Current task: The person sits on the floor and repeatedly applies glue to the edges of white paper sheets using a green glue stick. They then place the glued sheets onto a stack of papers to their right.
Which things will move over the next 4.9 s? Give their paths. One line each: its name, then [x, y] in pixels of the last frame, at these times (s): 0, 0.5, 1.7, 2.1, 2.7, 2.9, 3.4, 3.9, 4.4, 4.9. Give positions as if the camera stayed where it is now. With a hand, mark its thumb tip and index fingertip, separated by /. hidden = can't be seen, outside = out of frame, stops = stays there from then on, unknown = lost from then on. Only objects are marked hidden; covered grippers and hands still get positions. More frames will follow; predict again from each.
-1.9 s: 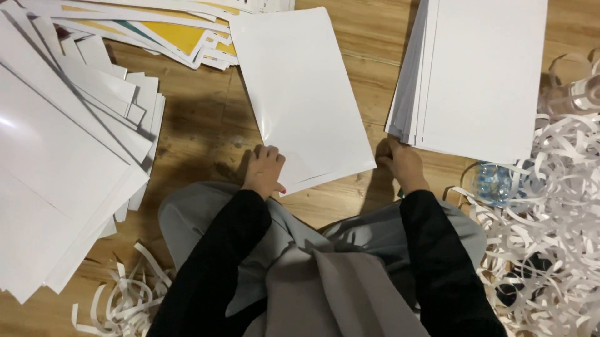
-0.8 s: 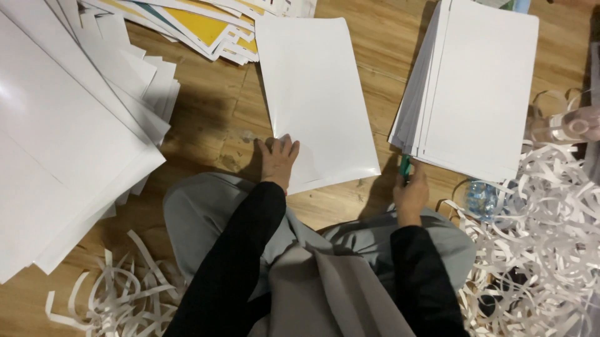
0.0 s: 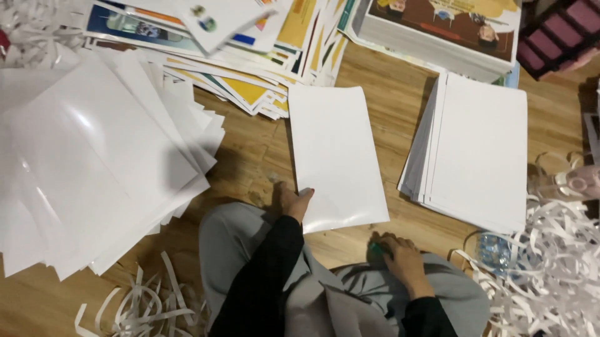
white paper envelope: [337, 157] [341, 130] [120, 173] stops
white paper envelope: hidden hidden [259, 29] outside [330, 140] [350, 148] [355, 142] stops
green glue stick: [377, 249] [399, 252] stops
left hand: [312, 191]/[283, 184] [317, 178]/[316, 165] [248, 44]/[248, 11] outside [360, 222]/[358, 228] [352, 233]/[353, 233] [312, 195]/[317, 187] [312, 194]/[317, 186] [313, 192]/[317, 186] [308, 195]/[317, 184]
right hand: [386, 255]/[381, 239] [379, 216]/[387, 203] [334, 181]/[341, 166] [335, 181]/[342, 167] [369, 193]/[369, 189] [380, 199]/[391, 193] [316, 208]/[316, 202] [321, 206]/[321, 207] [318, 208]/[314, 201] [590, 331]/[579, 331]

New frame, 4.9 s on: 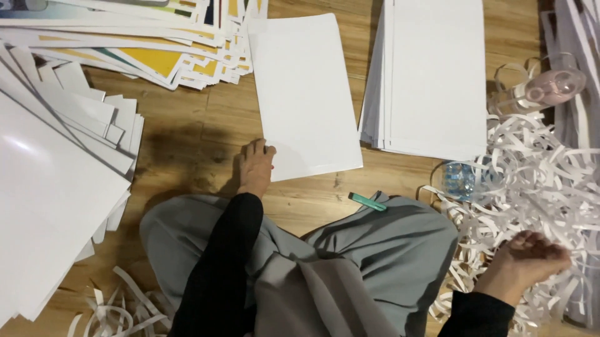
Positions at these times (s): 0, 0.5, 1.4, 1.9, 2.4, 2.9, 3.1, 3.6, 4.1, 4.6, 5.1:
white paper envelope: [305, 97] [299, 98] [294, 113] [289, 109] [295, 106] [295, 110] [287, 109] stops
green glue stick: [367, 201] [367, 201] [367, 201] [367, 201] [367, 201] [367, 201] [367, 201] [364, 205] [280, 179] [371, 163] [279, 189]
left hand: [264, 167]/[271, 152] [290, 184]/[277, 152] [286, 191]/[289, 190] [293, 184]/[289, 178] [272, 183]/[259, 175] [259, 190]/[251, 175] [263, 192]/[273, 159] [268, 195]/[280, 148] [264, 194]/[276, 144] [267, 196]/[275, 147] [262, 194]/[275, 147]
right hand: [551, 242]/[541, 247] [343, 164]/[354, 162] [307, 196]/[308, 184] [312, 176]/[308, 166] [336, 177]/[342, 162] [345, 182]/[350, 163] [351, 167]/[357, 155] [368, 210]/[369, 194] [293, 188]/[287, 174] [366, 172]/[372, 160] [290, 199]/[283, 183]

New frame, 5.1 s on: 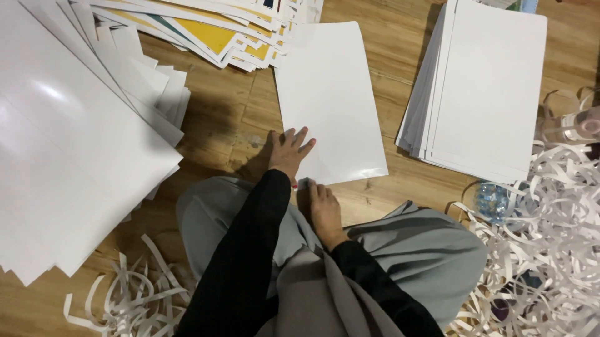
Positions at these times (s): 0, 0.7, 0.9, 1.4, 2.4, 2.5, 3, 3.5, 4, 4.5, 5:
white paper envelope: [330, 104] [329, 102] [328, 102] [329, 109] [324, 127] [214, 17] [22, 129] stops
white paper envelope: hidden hidden hidden hidden hidden hidden hidden outside outside [314, 100] [316, 108]
green glue stick: [308, 184] [346, 174] [373, 170] [337, 214] [390, 192] stops
left hand: [293, 187]/[314, 142] [292, 187]/[313, 142] [292, 186]/[314, 142] [308, 159]/[293, 129] [223, 180]/[245, 158] [80, 158]/[90, 125] outside outside outside [305, 192]/[321, 169] [296, 182]/[305, 144]
right hand: [320, 196]/[315, 179] [350, 187]/[352, 172] [364, 181]/[371, 169] [337, 221]/[337, 205] [470, 198]/[441, 168] [425, 178]/[407, 159] [326, 132]/[338, 113] [326, 125]/[335, 104] [331, 124]/[341, 105] [324, 197]/[321, 181] [306, 195]/[305, 190]

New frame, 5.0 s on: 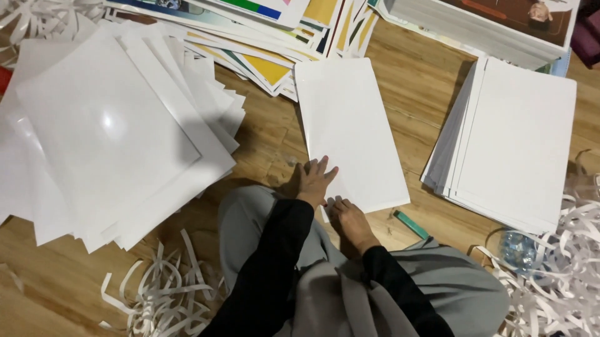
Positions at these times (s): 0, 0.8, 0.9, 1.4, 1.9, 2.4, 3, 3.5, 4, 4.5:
white paper envelope: [352, 136] [341, 140] [342, 140] [343, 137] [338, 140] [336, 139] [341, 133] [336, 140] stops
left hand: [323, 203]/[336, 170] [324, 203]/[335, 166] [325, 200]/[335, 166] [322, 207]/[335, 166] [324, 202]/[335, 167] [323, 191]/[334, 167] [322, 205]/[336, 170] [323, 186]/[335, 166] [326, 196]/[335, 166] [324, 193]/[335, 166]
right hand: [331, 216]/[331, 211] [330, 219]/[327, 214] [330, 218]/[328, 213] [373, 220]/[373, 215] [328, 220]/[327, 214] [329, 220]/[330, 217] [332, 222]/[334, 217] [330, 222]/[328, 219] [329, 222]/[328, 215] [347, 223]/[339, 206]

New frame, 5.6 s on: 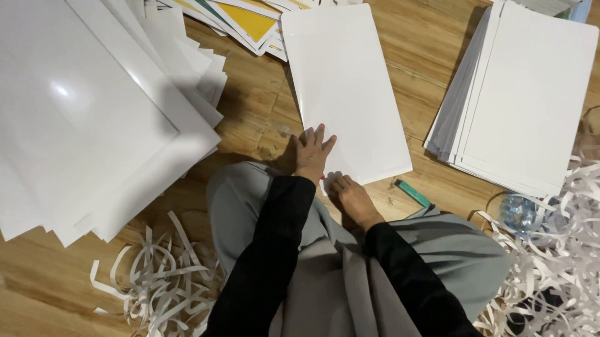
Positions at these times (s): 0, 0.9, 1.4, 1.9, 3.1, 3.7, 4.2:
white paper envelope: [344, 96] [344, 97] [345, 96] [355, 96] [356, 99] [354, 95] [354, 91]
left hand: [319, 177]/[334, 138] [318, 170]/[334, 138] [318, 172]/[335, 138] [318, 168]/[338, 133] [347, 183]/[346, 175] [349, 175]/[344, 160] [319, 178]/[318, 146]
right hand: [328, 193]/[330, 186] [328, 196]/[325, 189] [351, 186]/[351, 181] [575, 256]/[574, 246] [407, 170]/[415, 164] [372, 172]/[376, 160] [398, 173]/[414, 171]

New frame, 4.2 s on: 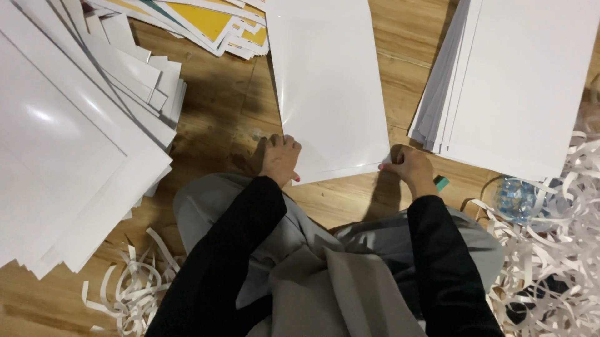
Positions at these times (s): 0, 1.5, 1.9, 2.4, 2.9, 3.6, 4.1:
white paper envelope: [326, 86] [335, 89] [336, 87] [339, 93] [332, 34] [47, 142] [53, 146]
green glue stick: [440, 183] [421, 166] [294, 188] [418, 188] [399, 192] [403, 190] [403, 190]
left hand: [298, 182]/[295, 148] [295, 187]/[298, 134] [291, 173]/[298, 132] [301, 143]/[274, 138] [282, 132]/[281, 121] [3, 66]/outside unknown
right hand: [382, 170]/[399, 166] [413, 175]/[424, 158] [302, 204]/[291, 187] [408, 195]/[423, 176] [413, 183]/[439, 175] [323, 135]/[335, 112] [323, 129]/[331, 107]

